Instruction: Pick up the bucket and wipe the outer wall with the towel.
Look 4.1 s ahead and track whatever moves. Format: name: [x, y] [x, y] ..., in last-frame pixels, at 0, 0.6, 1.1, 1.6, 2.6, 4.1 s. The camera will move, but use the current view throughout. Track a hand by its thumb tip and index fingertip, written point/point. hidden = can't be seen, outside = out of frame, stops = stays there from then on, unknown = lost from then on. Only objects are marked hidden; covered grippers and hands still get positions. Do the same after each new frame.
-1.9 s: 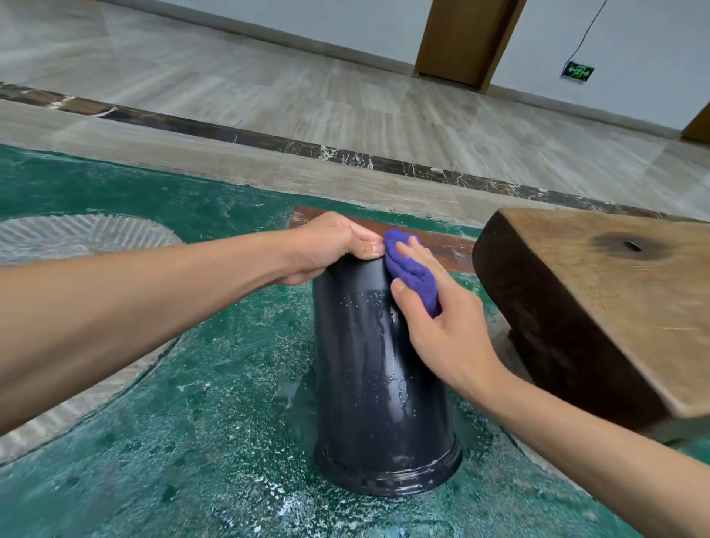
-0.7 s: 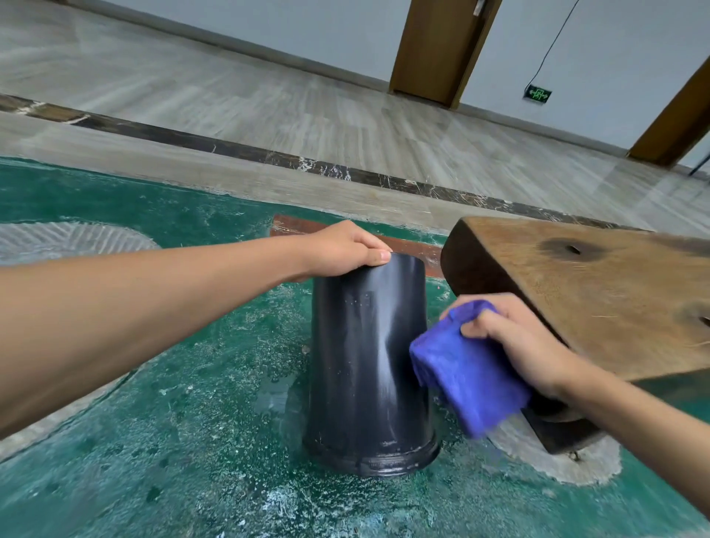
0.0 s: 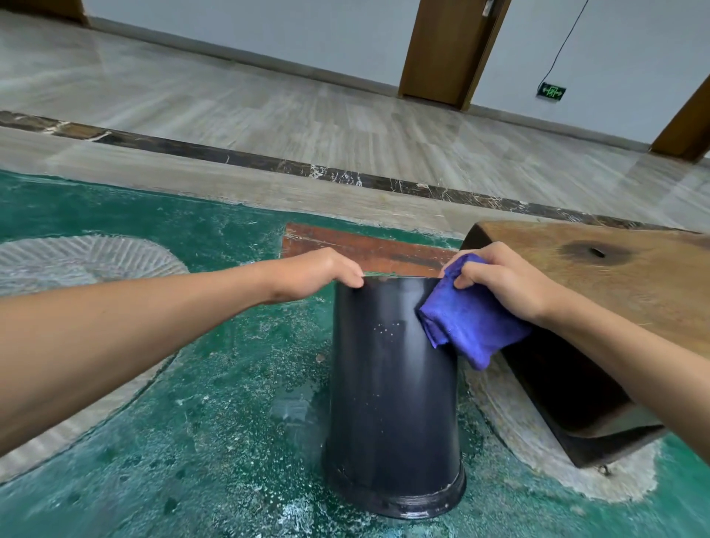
black bucket: [395, 394] [405, 377] [401, 358] [389, 336] [373, 342] [342, 344]
purple towel: [468, 314] [487, 275] [405, 313] [420, 419] [460, 278] [438, 413]
left hand: [361, 282]/[364, 295] [360, 274]/[358, 287] [364, 269]/[370, 275] [348, 266]/[351, 271] [323, 284]/[341, 276] [277, 289]/[285, 283]
right hand: [454, 283]/[457, 287] [489, 247]/[471, 241] [378, 344]/[365, 315] [393, 458]/[377, 432] [454, 258]/[453, 240] [437, 396]/[430, 386]

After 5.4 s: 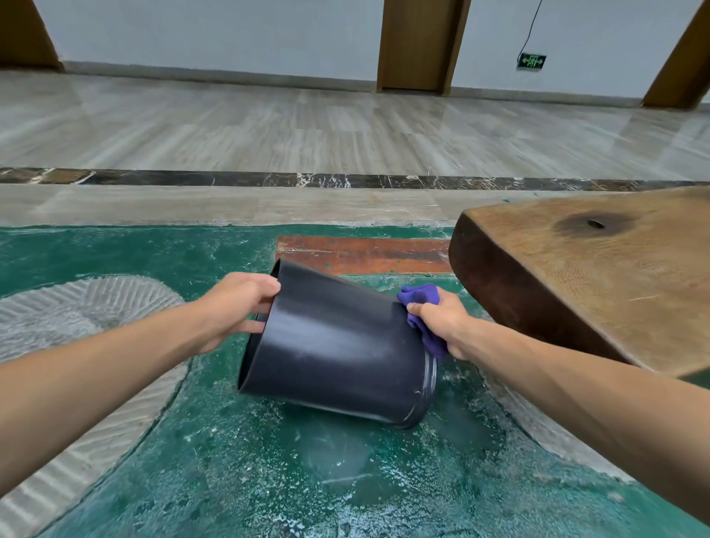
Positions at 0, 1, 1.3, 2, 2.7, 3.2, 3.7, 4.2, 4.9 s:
black bucket: [341, 346] [309, 339] [308, 338] [309, 326] [320, 300] [323, 292] [323, 291] [318, 290] [308, 292]
purple towel: [423, 315] [392, 313] [399, 327] [391, 303] [405, 291] [407, 289] [404, 289] [394, 298] [406, 334]
left hand: [276, 288]/[292, 291] [250, 271]/[262, 279] [272, 263]/[273, 243] [251, 272]/[261, 260] [263, 271]/[264, 238] [262, 270]/[276, 240] [263, 272]/[283, 243] [257, 269]/[273, 240] [240, 270]/[254, 245]
right hand: [414, 310]/[407, 293] [381, 303]/[375, 303] [387, 325]/[387, 305] [378, 297]/[373, 282] [397, 296]/[395, 269] [397, 287]/[402, 259] [395, 297]/[409, 264] [381, 316]/[404, 275] [408, 317]/[402, 307]

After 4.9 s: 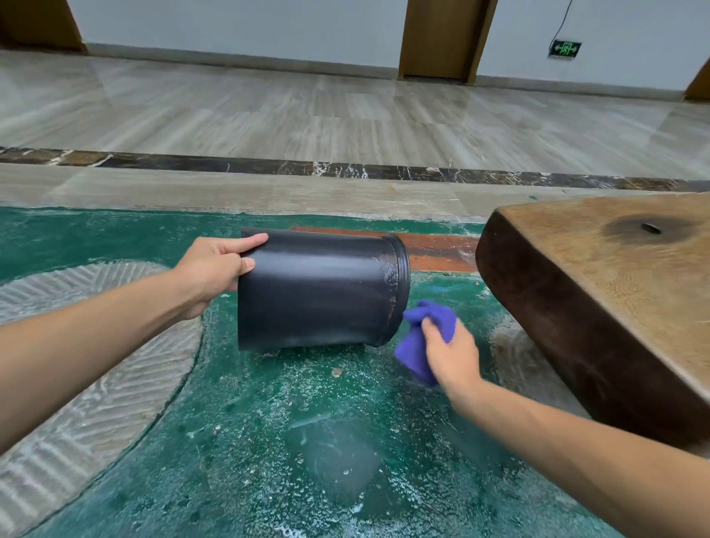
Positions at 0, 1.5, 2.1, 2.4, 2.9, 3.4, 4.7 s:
black bucket: [321, 291] [322, 343] [314, 337] [305, 338] [299, 342] [319, 327] [326, 341]
purple towel: [424, 339] [438, 315] [400, 304] [387, 368] [414, 374] [424, 329] [423, 313]
left hand: [248, 264]/[265, 238] [260, 278]/[253, 245] [242, 300]/[241, 266] [228, 302]/[226, 274] [221, 304]/[219, 278] [263, 275]/[262, 246] [263, 300]/[271, 265]
right hand: [427, 322]/[421, 310] [414, 297]/[427, 293] [388, 319]/[393, 282] [402, 405]/[377, 347] [417, 372]/[400, 346] [410, 320]/[414, 294] [410, 307]/[416, 308]

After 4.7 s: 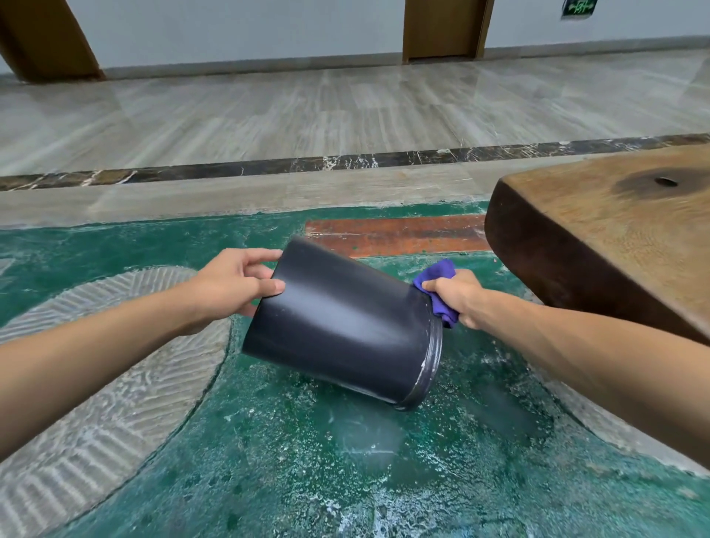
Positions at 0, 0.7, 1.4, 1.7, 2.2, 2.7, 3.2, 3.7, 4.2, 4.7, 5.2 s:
black bucket: [344, 323] [340, 320] [336, 319] [339, 314] [351, 312] [351, 314] [348, 310] [348, 290] [344, 289] [335, 313] [324, 316]
purple towel: [438, 291] [425, 302] [414, 344] [418, 387] [427, 404] [421, 419] [485, 338] [454, 309] [456, 292] [434, 253] [414, 324]
left hand: [280, 286]/[286, 254] [287, 274]/[287, 244] [281, 269]/[281, 243] [286, 266]/[290, 239] [305, 257]/[315, 232] [295, 252]/[303, 244] [283, 255]/[277, 229] [292, 237]/[284, 233] [278, 243]/[300, 236] [272, 240]/[274, 235] [256, 245]/[254, 241]
right hand: [424, 286]/[431, 286] [411, 315]/[414, 281] [407, 370]/[409, 316] [440, 406]/[395, 369] [426, 436]/[407, 435] [441, 425]/[401, 427] [474, 307]/[478, 314] [429, 278]/[438, 290] [432, 261]/[442, 275] [423, 259]/[423, 239] [431, 358]/[395, 315]

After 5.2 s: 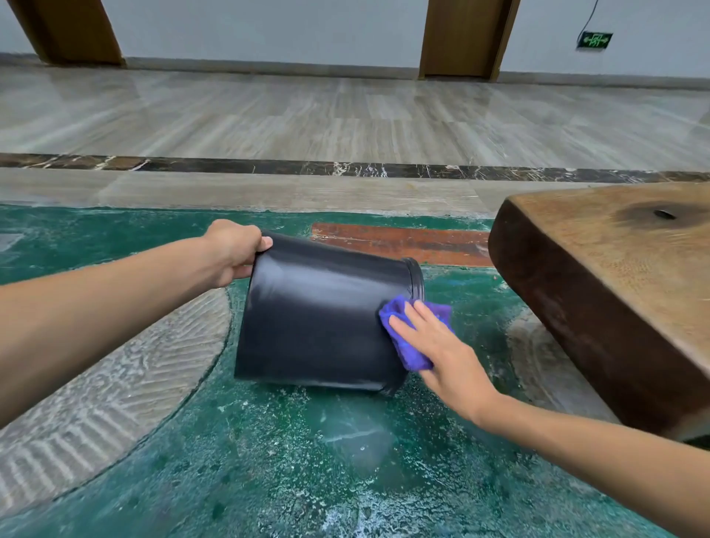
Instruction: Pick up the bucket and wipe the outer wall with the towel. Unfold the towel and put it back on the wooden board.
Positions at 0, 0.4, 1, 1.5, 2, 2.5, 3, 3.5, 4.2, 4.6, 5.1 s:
black bucket: [326, 315] [337, 314] [349, 321] [363, 312] [357, 323] [292, 342] [286, 337] [326, 355] [322, 360] [328, 369] [330, 393]
purple towel: [413, 331] [397, 389] [350, 262] [387, 449] [466, 417] [358, 397] [436, 275] [432, 334] [427, 365] [437, 384] [460, 351]
left hand: [267, 241]/[266, 237] [275, 242]/[276, 236] [321, 244]/[334, 231] [341, 242]/[340, 238] [365, 253]/[356, 238] [348, 250]/[341, 237] [331, 259]/[322, 251] [381, 292]/[365, 289] [403, 329]/[400, 324] [427, 358]/[421, 357] [400, 300]/[407, 306]
right hand: [426, 365]/[396, 319] [403, 370]/[386, 343] [337, 284]/[333, 241] [375, 426]/[356, 414] [455, 392]/[452, 388] [377, 365]/[373, 356] [451, 284]/[445, 263] [442, 329]/[435, 313] [433, 359]/[430, 343] [440, 373]/[430, 354] [466, 343]/[455, 316]

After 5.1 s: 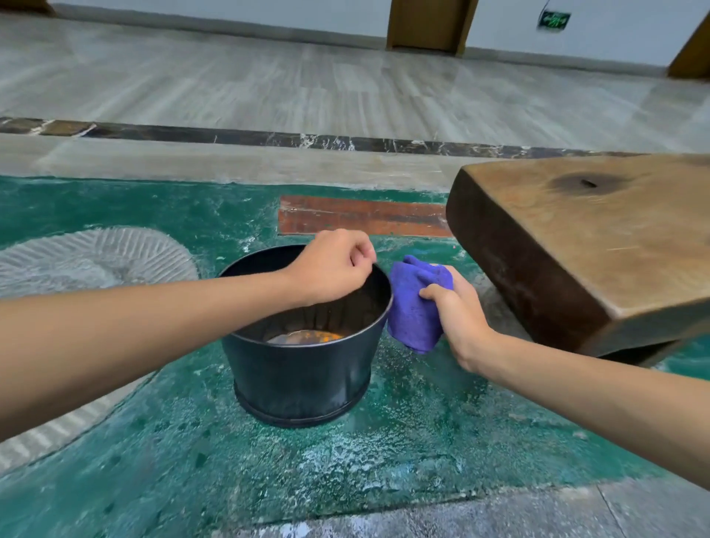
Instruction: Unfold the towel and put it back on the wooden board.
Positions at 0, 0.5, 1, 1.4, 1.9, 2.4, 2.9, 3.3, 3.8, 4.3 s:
purple towel: [418, 303] [448, 215] outside hidden hidden hidden hidden hidden hidden hidden
left hand: [365, 258]/[372, 264] [441, 198]/[435, 171] outside unknown
right hand: [423, 296]/[414, 273] [458, 210]/[477, 151] outside unknown

